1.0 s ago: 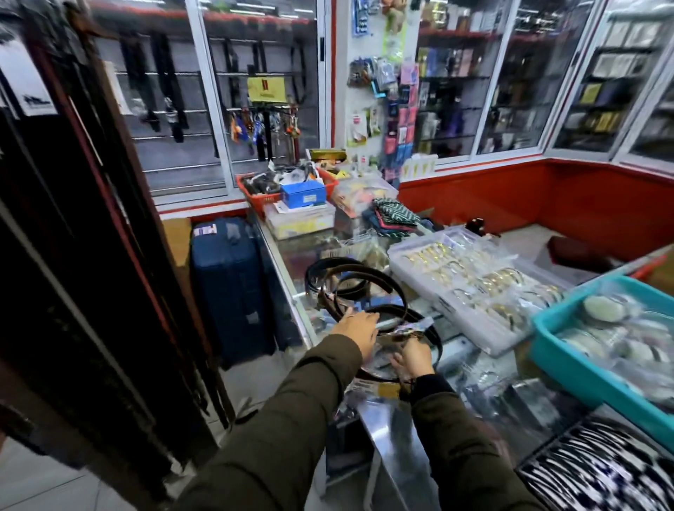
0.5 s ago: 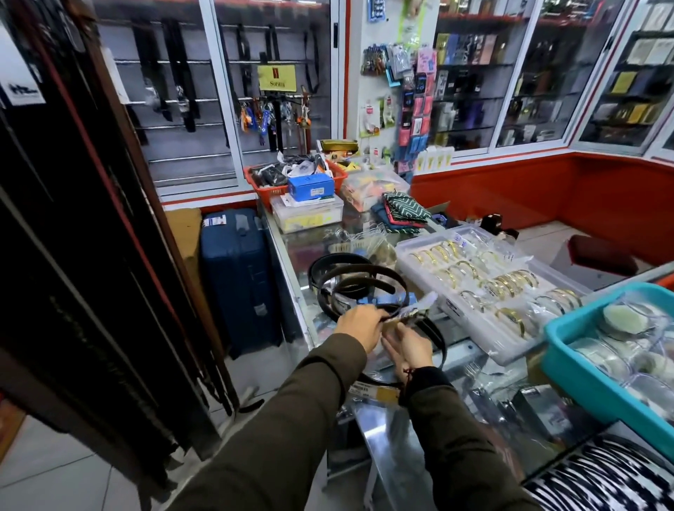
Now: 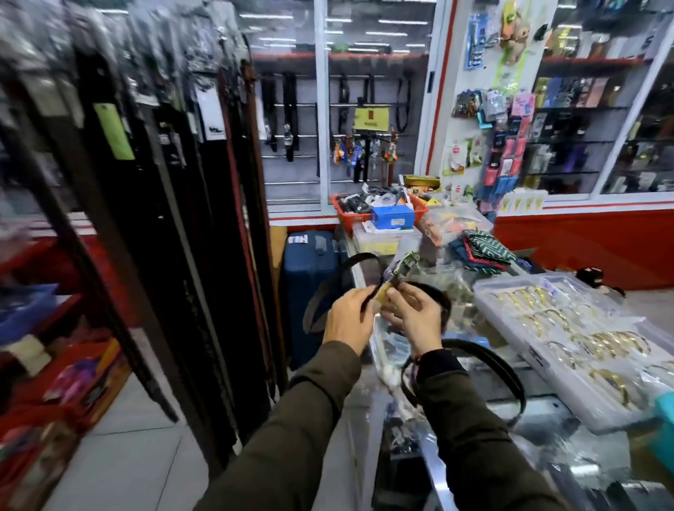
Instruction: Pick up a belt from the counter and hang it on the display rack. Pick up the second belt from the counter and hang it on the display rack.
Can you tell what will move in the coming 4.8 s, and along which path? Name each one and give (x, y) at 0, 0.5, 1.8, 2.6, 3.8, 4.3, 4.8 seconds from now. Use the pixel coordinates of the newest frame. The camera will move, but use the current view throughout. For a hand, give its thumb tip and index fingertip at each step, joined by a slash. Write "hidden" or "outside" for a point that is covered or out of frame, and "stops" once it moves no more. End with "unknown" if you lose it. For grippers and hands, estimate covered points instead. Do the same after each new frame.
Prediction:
dark belt with yellow tag: (363, 276) (273, 320) (101, 260) stops
black belt with yellow tag: (469, 379) (469, 379) (469, 379) (469, 379) (429, 385) (284, 391) (107, 308)
left hand: (374, 300)/(373, 286) (250, 257)/(252, 250) outside (234, 305)/(233, 269) (435, 381)/(436, 370) (267, 320)/(268, 300) (5, 135)/outside
right hand: (392, 291)/(394, 285) (263, 248)/(263, 236) (13, 69)/(24, 61) (275, 310)/(295, 276) (444, 388)/(453, 375) (285, 305)/(286, 285) (22, 113)/(38, 96)

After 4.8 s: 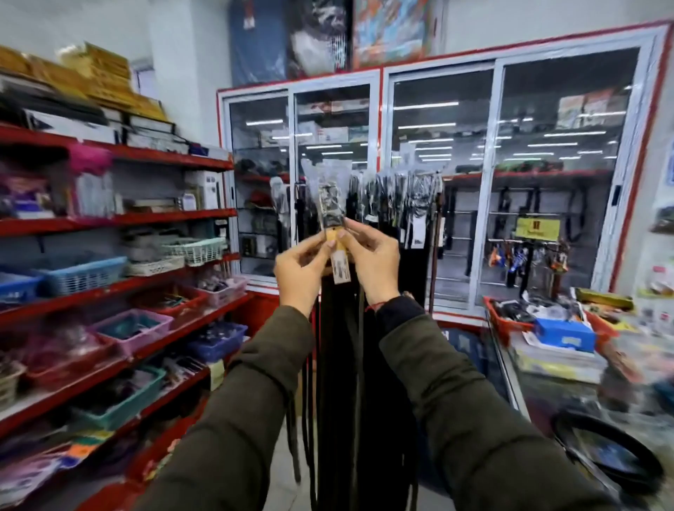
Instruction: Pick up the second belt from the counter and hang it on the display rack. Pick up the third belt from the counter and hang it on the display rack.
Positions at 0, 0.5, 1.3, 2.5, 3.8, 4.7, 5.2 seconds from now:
black belt with yellow tag: (337, 353) (307, 328) (311, 326) hidden (325, 312) stops
black belt with wrapped buckle: (609, 453) (609, 453) (609, 453) (609, 453) (484, 424) (438, 302) (430, 299)
left hand: (333, 246)/(328, 235) (305, 204)/(304, 204) (312, 218)/(310, 207) (547, 450)/(572, 428) (484, 362)/(476, 351) (447, 189)/(435, 190) (428, 203)/(408, 178)
right hand: (342, 236)/(346, 226) (316, 203)/(322, 199) (332, 216)/(331, 205) outside/(568, 489) (495, 374)/(504, 355) (458, 201)/(457, 193) (455, 211)/(465, 187)

